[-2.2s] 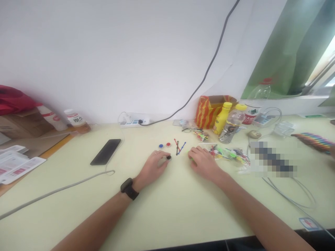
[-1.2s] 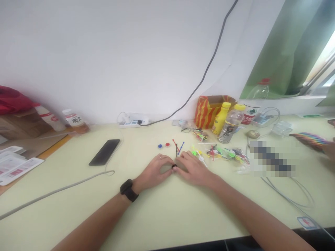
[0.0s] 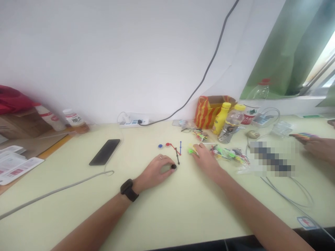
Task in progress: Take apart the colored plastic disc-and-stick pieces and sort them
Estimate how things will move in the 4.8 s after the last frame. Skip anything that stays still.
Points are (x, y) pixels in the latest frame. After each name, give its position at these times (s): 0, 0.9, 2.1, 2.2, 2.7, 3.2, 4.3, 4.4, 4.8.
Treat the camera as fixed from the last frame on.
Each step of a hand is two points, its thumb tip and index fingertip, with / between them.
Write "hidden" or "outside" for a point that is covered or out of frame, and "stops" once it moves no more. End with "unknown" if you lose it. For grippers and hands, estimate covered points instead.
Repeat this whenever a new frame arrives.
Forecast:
black plastic disc: (173, 167) (169, 160) (172, 160) (173, 160) (172, 160) (172, 162) (173, 159) (174, 160) (175, 162)
black plastic stick: (177, 156) (179, 165) (172, 161) (171, 162) (170, 162) (170, 166) (175, 160) (175, 161) (176, 163)
left hand: (174, 170)/(177, 168) (172, 164)/(173, 158) (176, 166)/(177, 159) (176, 165)/(178, 159) (173, 164)/(175, 159) (173, 167)/(173, 164) (173, 162)/(172, 158) (173, 163)/(173, 159) (174, 164)/(174, 161)
right hand: (195, 154)/(193, 152) (180, 166)/(179, 169) (178, 160)/(175, 160) (179, 160)/(175, 157) (180, 160)/(177, 160) (179, 160)/(177, 159) (181, 157)/(184, 159) (180, 159)/(182, 159) (179, 160)/(178, 154)

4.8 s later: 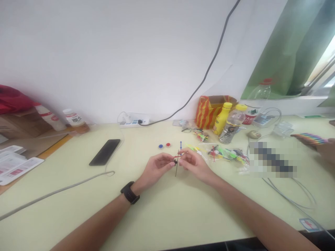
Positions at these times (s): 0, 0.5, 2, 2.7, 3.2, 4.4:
black plastic disc: (175, 162) (174, 160) (175, 162) (189, 160) (193, 158) hidden
black plastic stick: (177, 163) (175, 161) (177, 163) (187, 158) (192, 158) hidden
red plastic stick: (177, 156) (177, 156) (177, 156) (177, 156) (173, 166) (173, 158)
right hand: (179, 160)/(179, 155) (187, 150)/(190, 165) (179, 163)/(180, 157) (188, 161)/(185, 157) (192, 157)/(188, 155) (186, 158)/(184, 152)

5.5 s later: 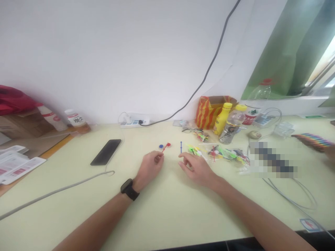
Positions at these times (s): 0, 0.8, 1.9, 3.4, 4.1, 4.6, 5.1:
red plastic disc: (169, 144) (172, 160) (173, 164) stops
red plastic stick: (164, 149) (166, 159) (173, 163) stops
left hand: (163, 157)/(164, 158) (156, 156)/(156, 163) (167, 163)/(172, 164) (165, 155)/(167, 150) (161, 153)/(163, 145) (161, 155)/(165, 148) (161, 155)/(164, 152)
right hand: (181, 164)/(180, 160) (182, 164)/(180, 160) (181, 164)/(175, 166) (182, 156)/(181, 163) (187, 158)/(183, 157) (188, 155)/(182, 148) (188, 155)/(182, 151)

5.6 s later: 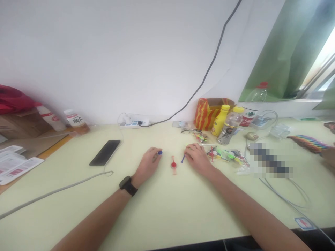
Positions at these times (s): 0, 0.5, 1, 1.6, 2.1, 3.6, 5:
blue plastic disc: (160, 152) (159, 152) (166, 153) (171, 158) (171, 158) (174, 164) (173, 160)
blue plastic stick: (183, 158) (185, 151) (185, 147) (187, 163) (186, 161) (175, 164) (174, 160)
left hand: (161, 154)/(164, 152) (162, 154)/(161, 151) (170, 159)/(168, 151) (175, 167)/(175, 156) (175, 168)/(175, 155) (173, 169)/(177, 163) (173, 162)/(173, 159)
right hand: (187, 154)/(185, 156) (189, 150)/(186, 151) (189, 150)/(188, 150) (178, 162)/(181, 161) (187, 156)/(183, 164) (180, 159)/(177, 157) (182, 157)/(185, 161)

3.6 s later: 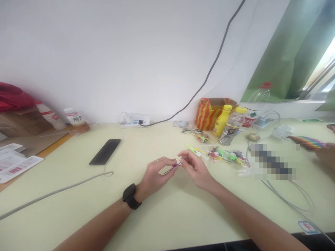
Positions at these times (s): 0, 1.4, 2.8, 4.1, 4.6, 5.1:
blue plastic disc: (175, 165) (174, 161) (176, 162) (161, 149) (158, 151) (168, 173)
blue plastic stick: (176, 165) (176, 161) (177, 164) (163, 150) (159, 152) (171, 171)
green disc-and-stick piece: (192, 149) (192, 149) (192, 149) (192, 149) (190, 151) (178, 161)
yellow disc-and-stick piece: (198, 153) (198, 153) (198, 153) hidden hidden (180, 156)
left hand: (175, 169)/(178, 164) (174, 163)/(174, 160) (175, 164)/(176, 161) (160, 149)/(160, 147) (165, 152)/(167, 154) (181, 186)/(179, 155)
right hand: (181, 160)/(179, 158) (183, 158)/(186, 162) (179, 162)/(182, 162) (195, 144)/(195, 152) (192, 157)/(187, 151) (185, 159)/(179, 152)

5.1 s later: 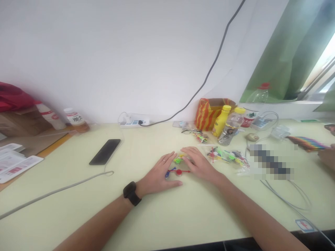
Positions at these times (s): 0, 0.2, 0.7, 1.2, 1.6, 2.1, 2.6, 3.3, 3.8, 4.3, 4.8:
green disc-and-stick piece: (178, 160) (177, 161) (174, 167) stops
yellow disc-and-stick piece: (180, 155) (179, 156) (175, 163) stops
clear plastic bag: hidden hidden hidden (205, 149) (192, 127) (179, 177) (172, 174) (176, 163) (178, 158) (175, 150) (174, 150)
left hand: (180, 186)/(179, 154) (180, 183)/(179, 156) (179, 171)/(180, 160) (176, 154)/(180, 148) (176, 124)/(174, 113) (170, 150)/(170, 158) (161, 149)/(168, 156) (149, 143)/(162, 146) (159, 147)/(160, 150) (154, 142)/(154, 142) (152, 143)/(154, 145)
right hand: (185, 159)/(179, 152) (185, 158)/(179, 155) (181, 160)/(176, 159) (194, 137)/(191, 137) (197, 116)/(196, 114) (186, 147)/(185, 148) (185, 150)/(186, 157) (183, 160)/(180, 158) (190, 149)/(191, 151) (192, 149)/(192, 147) (191, 149)/(189, 149)

